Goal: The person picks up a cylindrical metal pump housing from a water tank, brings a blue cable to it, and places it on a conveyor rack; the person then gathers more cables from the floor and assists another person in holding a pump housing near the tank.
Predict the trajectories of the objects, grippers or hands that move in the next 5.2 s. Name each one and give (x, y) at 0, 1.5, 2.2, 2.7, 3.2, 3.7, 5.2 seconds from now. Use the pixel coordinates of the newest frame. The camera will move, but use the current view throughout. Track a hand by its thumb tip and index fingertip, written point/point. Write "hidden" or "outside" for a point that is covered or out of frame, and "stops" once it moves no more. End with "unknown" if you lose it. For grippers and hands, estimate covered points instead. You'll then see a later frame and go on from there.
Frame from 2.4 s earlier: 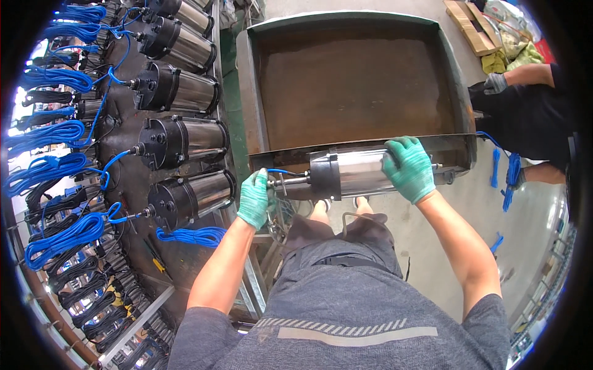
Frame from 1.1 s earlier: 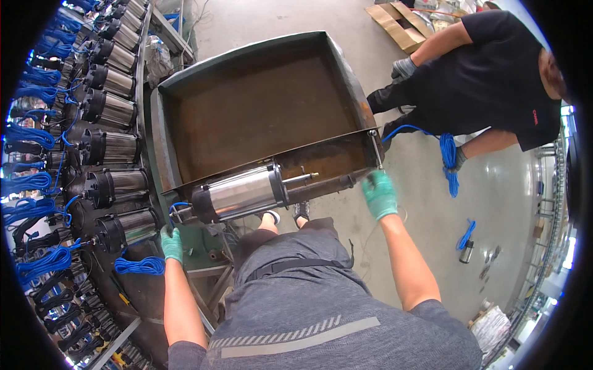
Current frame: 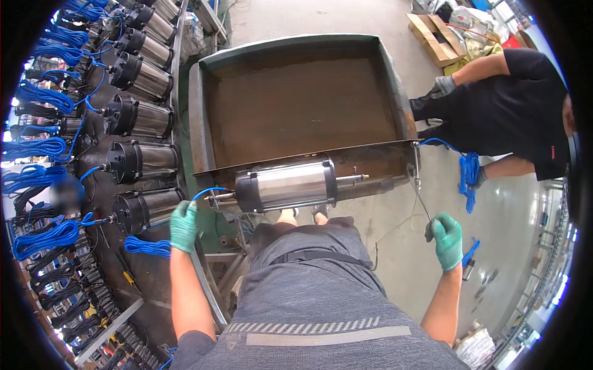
steel pump housing with black cap: (285, 186) (284, 122) (285, 126) (288, 135) (285, 129) stops
coiled blue power cable: (148, 246) (196, 217) (208, 217) (211, 222) (171, 229) (174, 228) (170, 236)
thin metal hook tool: (424, 209) (356, 110) (338, 113) (338, 124) (337, 124) (339, 124) (341, 117)
small metal plug fitting: (221, 199) (217, 139) (237, 141) (244, 151) stops
left hand: (195, 202)/(197, 208) (199, 124)/(206, 133) (219, 122)/(223, 131) (228, 129)/(232, 136) (220, 147)/(219, 140) (220, 146)/(218, 141) (228, 141)/(226, 148)
right hand: (434, 222)/(433, 231) (373, 69)/(372, 81) (338, 91)/(339, 103) (341, 115)/(346, 123) (344, 112)/(349, 123) (346, 112)/(350, 123) (349, 102)/(348, 114)

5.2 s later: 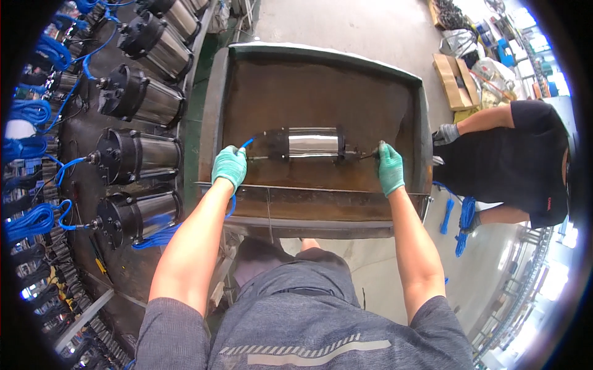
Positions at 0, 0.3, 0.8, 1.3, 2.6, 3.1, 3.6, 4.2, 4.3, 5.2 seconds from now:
steel pump housing with black cap: (306, 144) (305, 149) (308, 194) (312, 233) (306, 222) (306, 222) (306, 222) (305, 219) (305, 218) (309, 212)
coiled blue power cable: (158, 239) (155, 235) (181, 229) (185, 232) (169, 221) (147, 232) stops
thin metal hook tool: (369, 154) (381, 149) (408, 201) (397, 232) (373, 266) (384, 237) hidden hidden hidden hidden
small metal plug fitting: (258, 158) (252, 174) (224, 208) (231, 224) (236, 214) (236, 214) (236, 214) (236, 208) (239, 208) (246, 202)
left hand: (242, 147)/(238, 153) (243, 134)/(244, 142) (164, 175)/(178, 183) (160, 215)/(173, 223) (198, 242)/(182, 226) (188, 246)/(162, 235) (233, 241)/(227, 228) (223, 204)/(223, 193) (231, 197)/(230, 193) (241, 191)/(239, 190)
right hand: (382, 142)/(376, 153) (399, 125)/(392, 139) (441, 174)/(433, 192) (424, 204)/(420, 221) (383, 273)/(380, 266) (392, 239)/(394, 235) (391, 229)/(394, 225) (344, 205)/(351, 194) (346, 201)/(349, 190) (354, 186)/(363, 190)

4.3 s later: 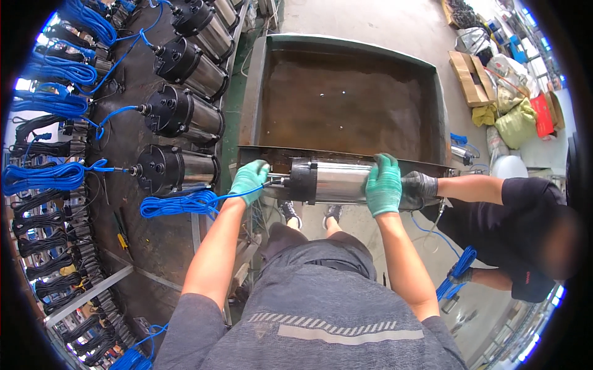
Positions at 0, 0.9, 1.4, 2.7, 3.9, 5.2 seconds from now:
small metal plug fitting: (275, 176) (280, 174) (278, 160) (282, 163) (274, 167) (271, 167)
left hand: (268, 166)/(265, 164) (276, 164)/(273, 165) (273, 156)/(274, 150) (282, 148)/(282, 160) (278, 167)/(275, 152) (263, 157)/(264, 170)
right hand: (375, 167)/(378, 156) (381, 156)/(389, 163) (381, 192)/(384, 191) (389, 167)/(387, 157) (386, 168)/(384, 158) (386, 172)/(383, 161)

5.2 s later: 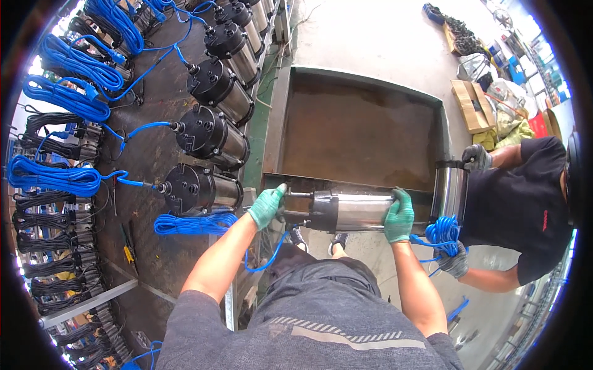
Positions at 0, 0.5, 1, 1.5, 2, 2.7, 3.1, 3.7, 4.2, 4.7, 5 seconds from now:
steel pump housing with black cap: (354, 212) (354, 212) (360, 213) (354, 215) (331, 241) (205, 334) stops
coiled blue power cable: (195, 224) (195, 224) (199, 220) (195, 223) (99, 341) outside outside outside (98, 361) stops
small metal plug fitting: (295, 194) (288, 192) (276, 183) stops
left hand: (285, 184)/(286, 197) (277, 181)/(278, 194) (231, 214)/(227, 220) (206, 212)/(214, 217) (111, 341)/(106, 326) unknown
right hand: (398, 200)/(395, 191) (399, 200)/(396, 191) (403, 201)/(400, 192) (392, 204)/(393, 194) (386, 209)/(386, 208) (239, 305)/(242, 314) (240, 312)/(241, 318) (246, 293)/(251, 292) (284, 270)/(281, 268) (336, 258)/(338, 251) (377, 262)/(377, 262)

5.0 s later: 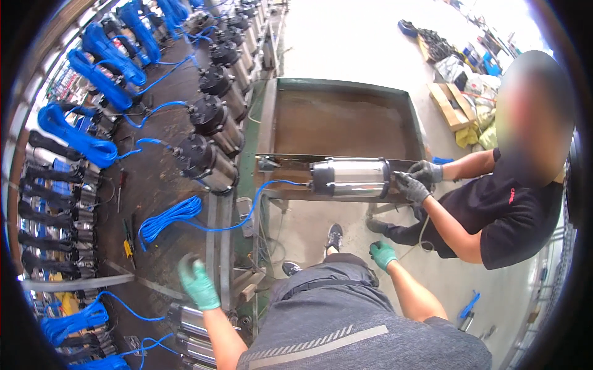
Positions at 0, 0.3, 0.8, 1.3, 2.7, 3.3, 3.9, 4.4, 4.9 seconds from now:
air hose with metal nozzle: hidden hidden hidden hidden hidden hidden hidden (408, 253) (415, 208)
left hand: (197, 262)/(191, 257) (295, 198)/(282, 186) (316, 186)/(293, 178) (323, 186)/(300, 177) (334, 188)/(311, 179) (331, 189)/(308, 180) (330, 191)/(307, 180) (325, 189)/(305, 176) (320, 188)/(300, 175)
right hand: (371, 245)/(372, 247) (390, 234)/(389, 232) (381, 196)/(379, 189) (376, 197)/(374, 192) (385, 233)/(383, 235) (386, 225)/(387, 226) (388, 231)/(387, 235) (378, 203)/(379, 197) (411, 190)/(409, 190)

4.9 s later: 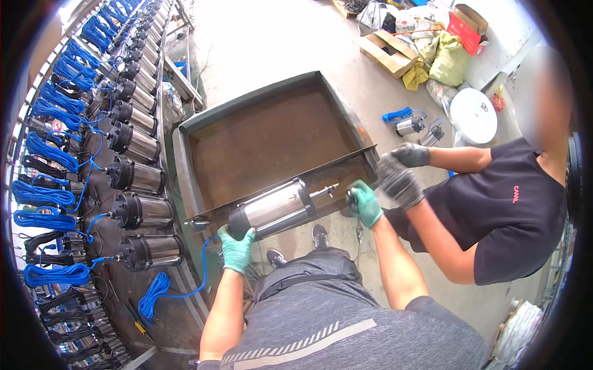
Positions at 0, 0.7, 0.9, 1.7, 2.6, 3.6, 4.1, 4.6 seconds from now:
steel pump housing with black cap: (271, 210) (271, 214) (270, 213) (268, 214) (284, 210) (278, 212) stops
small metal plug fitting: (196, 224) (196, 224) (196, 224) (196, 224) (207, 223) (226, 233) stops
air hose with metal nozzle: (357, 217) (355, 210) (356, 211) (385, 184) (366, 174) stops
left hand: (254, 229)/(232, 224) (249, 230)/(230, 229) (248, 231)/(229, 229) (248, 231)/(229, 228) (201, 221)/(197, 224) (223, 229)/(229, 236) (225, 233)/(230, 224) (230, 232)/(231, 225)
right hand: (352, 191)/(350, 192) (337, 180)/(334, 184) (336, 179)/(334, 184) (372, 156)/(372, 153) (300, 180)/(304, 174) stops

